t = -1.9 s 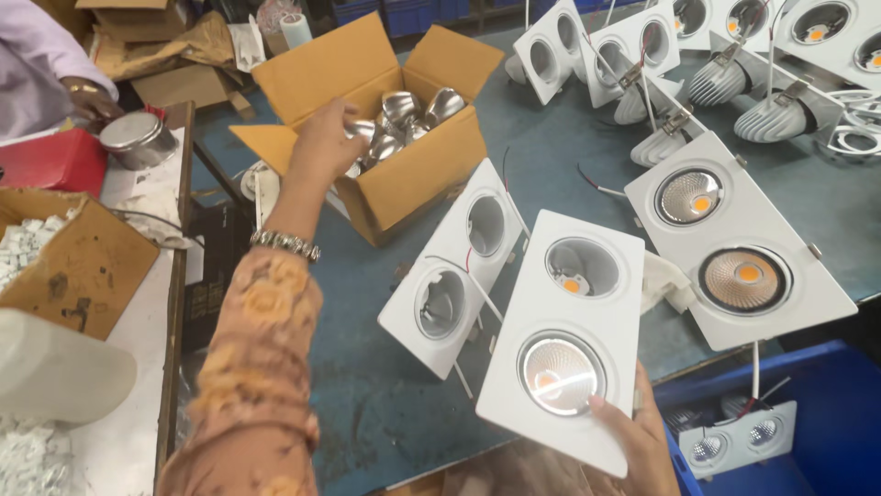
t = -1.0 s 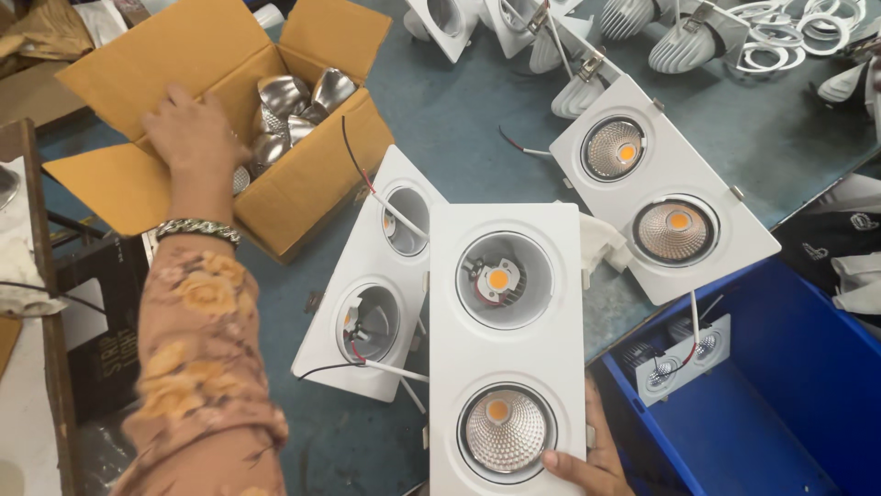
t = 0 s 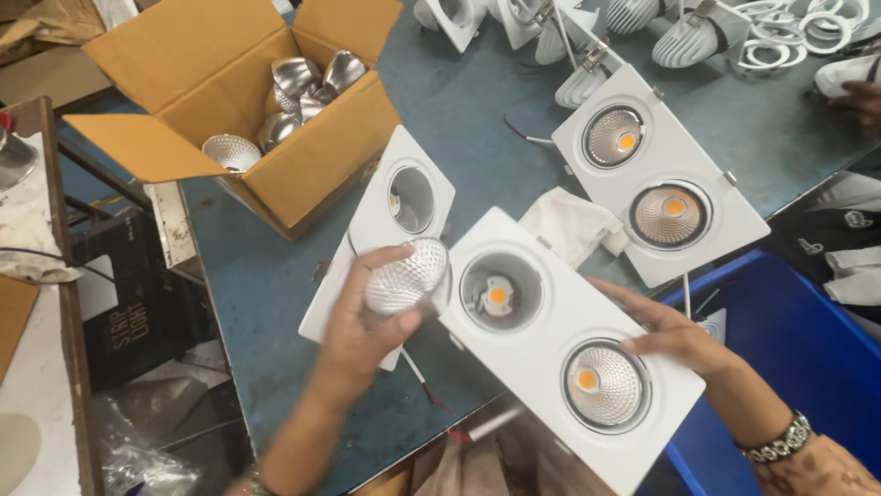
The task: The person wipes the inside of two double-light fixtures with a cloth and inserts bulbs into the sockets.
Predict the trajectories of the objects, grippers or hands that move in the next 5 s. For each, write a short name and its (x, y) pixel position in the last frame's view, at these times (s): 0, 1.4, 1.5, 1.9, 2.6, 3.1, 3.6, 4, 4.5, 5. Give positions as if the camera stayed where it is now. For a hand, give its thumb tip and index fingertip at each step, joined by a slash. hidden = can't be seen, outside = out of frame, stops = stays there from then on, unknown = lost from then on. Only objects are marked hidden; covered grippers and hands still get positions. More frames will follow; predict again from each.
white double-light fixture: (555, 344) (545, 344) (546, 352) (660, 308) stops
white cloth: (573, 226) (573, 226) (573, 226) (594, 239) (515, 299) (534, 316) (635, 312) (575, 317) (599, 309) (626, 285)
silver reflector cup: (407, 281) (410, 300) (427, 288) (442, 275) (469, 265) (500, 244) (518, 233) (534, 229) (547, 222) (555, 216)
left hand: (420, 314)/(408, 253) (434, 323)/(401, 278) (450, 319)/(415, 271) (466, 306)/(430, 258) (496, 297)/(456, 246) (528, 279)/(483, 226) (548, 266)/(501, 212) (569, 260)/(520, 205) (578, 259)/(528, 201) (586, 254)/(536, 197)
right hand: (629, 350)/(593, 290) (575, 280)/(552, 262) (577, 282)/(560, 272) (607, 263)/(595, 231) (517, 391)/(481, 361) (557, 394)/(527, 351) (634, 334)/(638, 328) (597, 384)/(581, 349) (608, 410)/(578, 342) (598, 354)/(581, 334)

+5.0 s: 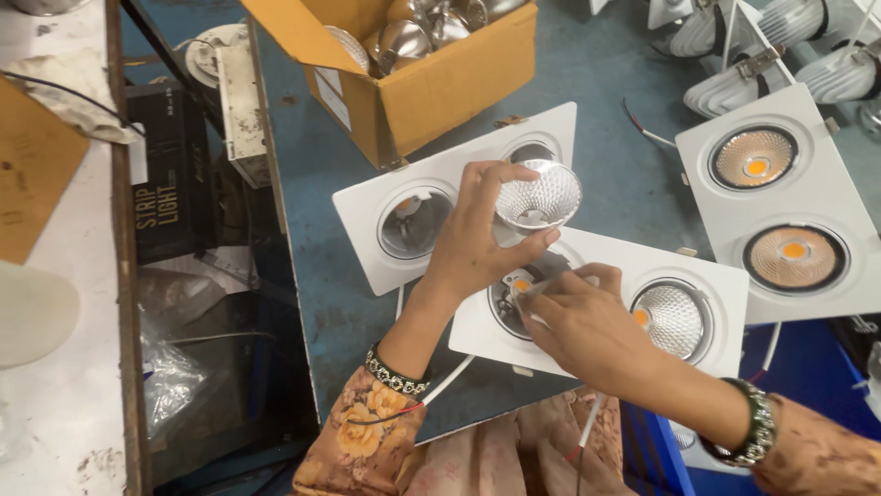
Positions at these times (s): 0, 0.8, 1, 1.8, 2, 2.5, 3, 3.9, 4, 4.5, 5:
white double-light fixture: (600, 309) (600, 309) (600, 309) (600, 309) (600, 309) (600, 309) (586, 276) (637, 280) (640, 280) (639, 284) (635, 286)
white cloth: (578, 282) (660, 190) stops
silver reflector cup: (537, 196) (532, 199) (534, 217) (545, 305) (549, 291) (529, 260) (519, 262) (565, 264) stops
left hand: (551, 236)/(527, 174) (550, 241)/(526, 174) (549, 266)/(529, 197) (523, 346)/(539, 299) (528, 329)/(546, 289) (500, 299)/(502, 278) (489, 306)/(493, 279) (534, 294)/(540, 272) (537, 291)/(542, 269) (533, 287)/(546, 266) (549, 255)/(538, 205)
right hand: (532, 323)/(525, 304) (606, 266)/(611, 220) (563, 305)/(566, 237) (573, 329)/(564, 298) (575, 316)/(562, 288) (560, 294)/(548, 265) (551, 349)/(541, 280) (595, 363)/(586, 296) (598, 364)/(589, 298) (599, 365)/(589, 301) (605, 359)/(592, 296)

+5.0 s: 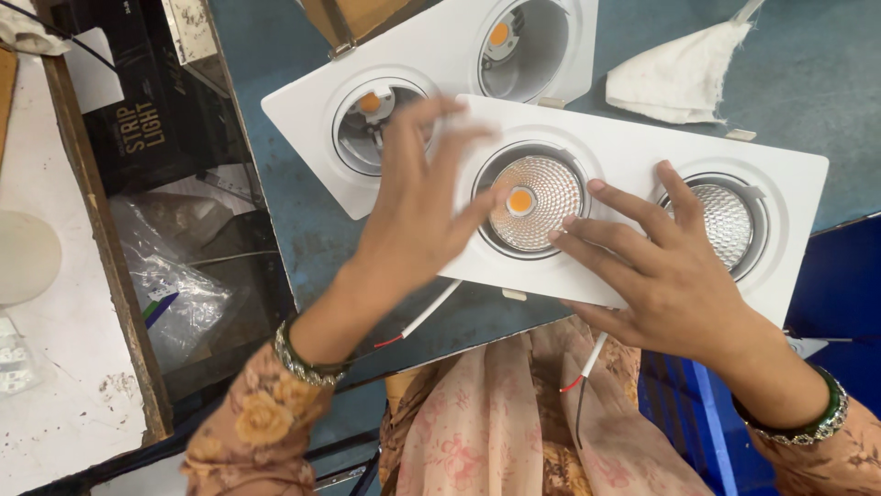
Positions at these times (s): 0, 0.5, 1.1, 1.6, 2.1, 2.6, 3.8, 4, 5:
white double-light fixture: (626, 215) (628, 214) (626, 227) (613, 230) (576, 232) (522, 222) outside outside outside
white cloth: (677, 76) (677, 76) (677, 76) (677, 76) (677, 76) (677, 76) (677, 76) (677, 76) (672, 217)
silver reflector cup: (534, 203) (536, 198) (540, 207) (530, 216) (498, 219) (459, 216) outside outside hidden
left hand: (504, 196)/(485, 136) (518, 168)/(502, 113) (529, 173)/(524, 146) (525, 177)/(516, 147) (481, 202)/(481, 168) (420, 162)/(429, 145) (483, 311)/(479, 286) (484, 312)/(482, 287) (458, 345)/(450, 332)
right hand: (571, 305)/(556, 240) (590, 303)/(561, 234) (591, 294)/(560, 240) (579, 306)/(555, 248) (553, 315)/(523, 257) (673, 240)/(732, 175) outside outside (608, 199)/(615, 146)

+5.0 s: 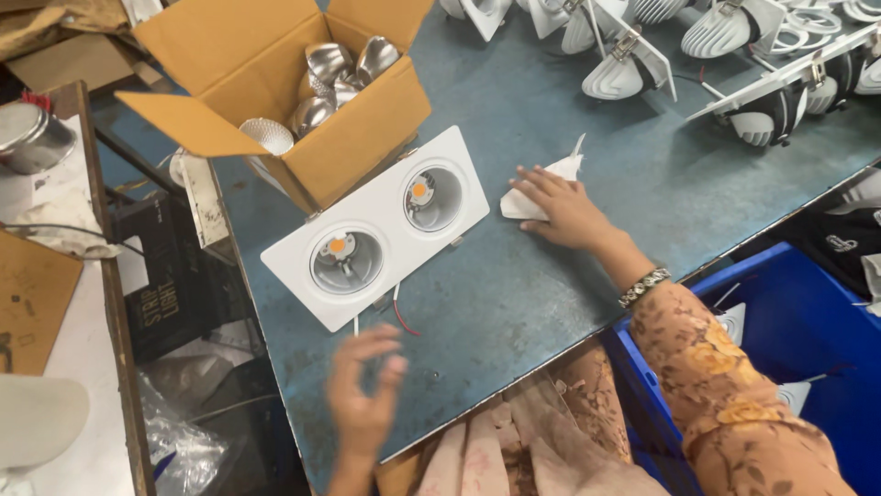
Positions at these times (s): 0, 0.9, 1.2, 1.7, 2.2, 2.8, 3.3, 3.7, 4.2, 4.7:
white double-light fixture: (385, 229) (465, 236) (511, 259) (512, 262) (513, 259) (507, 264) (503, 264) (506, 261) (511, 262) (521, 272)
white cloth: (542, 190) (620, 270) (506, 312) (521, 308) (528, 292) (627, 226) (562, 222) (565, 198) (561, 217) (624, 213)
left hand: (402, 356)/(393, 345) (425, 278)/(409, 267) (463, 301)/(448, 292) (451, 313)/(443, 300) (456, 312)/(447, 299) (445, 317)/(438, 301) (443, 319)/(432, 303) (452, 314)/(441, 298) (459, 312)/(450, 295) (444, 294)/(430, 269)
right hand: (522, 222)/(511, 177) (636, 235)/(650, 223) (511, 314)/(499, 302) (485, 349)/(465, 323) (496, 339)/(484, 323) (613, 253)/(604, 227) (523, 246)/(522, 211) (539, 247)/(528, 208) (562, 233)/(549, 196) (619, 232)/(639, 191)

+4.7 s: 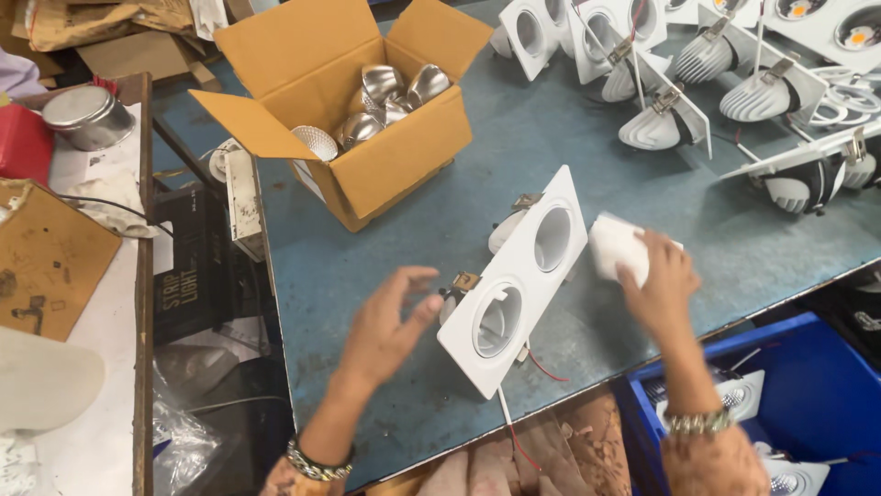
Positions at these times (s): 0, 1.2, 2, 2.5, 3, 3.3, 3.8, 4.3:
white double-light fixture: (520, 278) (520, 278) (520, 278) (520, 278) (520, 278) (507, 311) (497, 302) (520, 319)
white cloth: (625, 249) (644, 285) stops
silver reflector cup: hidden hidden (505, 342) (549, 405) (564, 399) (567, 415) (594, 414) (570, 377)
left hand: (438, 299)/(429, 275) (425, 107)/(411, 100) (489, 378)/(502, 320) (553, 447)/(571, 401) (497, 345)/(473, 285) (473, 330)/(442, 281) (477, 279)/(482, 286) (476, 310)/(499, 303)
right hand: (618, 267)/(641, 230) (565, 351)/(557, 342) (579, 356)/(562, 343) (545, 431)/(568, 366) (546, 432)/(595, 359) (558, 451)/(589, 386) (589, 446)/(610, 386) (571, 430)/(567, 336)

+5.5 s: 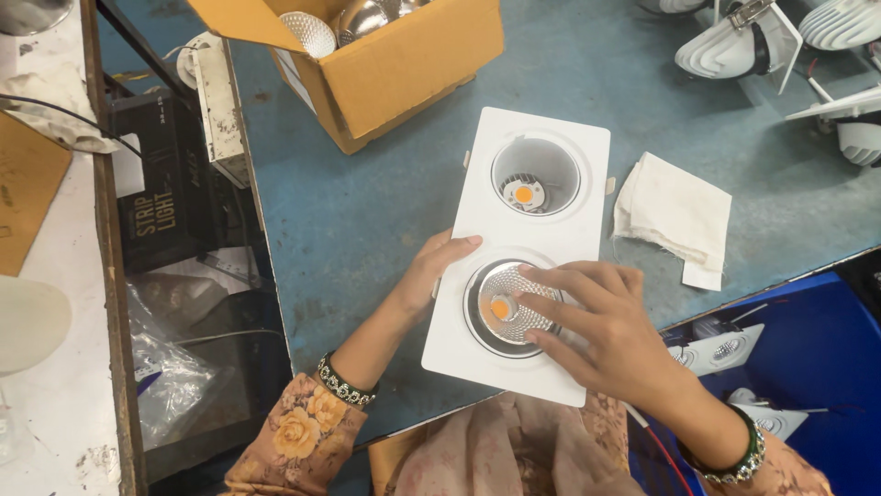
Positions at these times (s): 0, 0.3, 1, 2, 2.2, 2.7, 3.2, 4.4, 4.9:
white double-light fixture: (519, 245) (524, 248) (536, 252) (544, 258) (543, 260) (543, 264) (554, 269) stops
silver reflector cup: (515, 303) (515, 306) (530, 323) (537, 327) (538, 329) (535, 333) (541, 336) (544, 338) (549, 330)
left hand: (474, 240)/(499, 234) (477, 242)/(502, 234) (488, 249)/(512, 241) (497, 256)/(519, 245) (489, 250)/(504, 236) (515, 326)/(490, 247) (523, 323)/(526, 288) (530, 304)/(518, 288) (494, 149)/(467, 124)
right hand: (531, 339)/(518, 299) (539, 346)/(506, 306) (552, 371)/(519, 300) (563, 376)/(531, 322) (570, 388)/(537, 321) (586, 463)/(561, 353) (577, 390)/(566, 357) (568, 408)/(563, 376) (565, 418)/(576, 368)

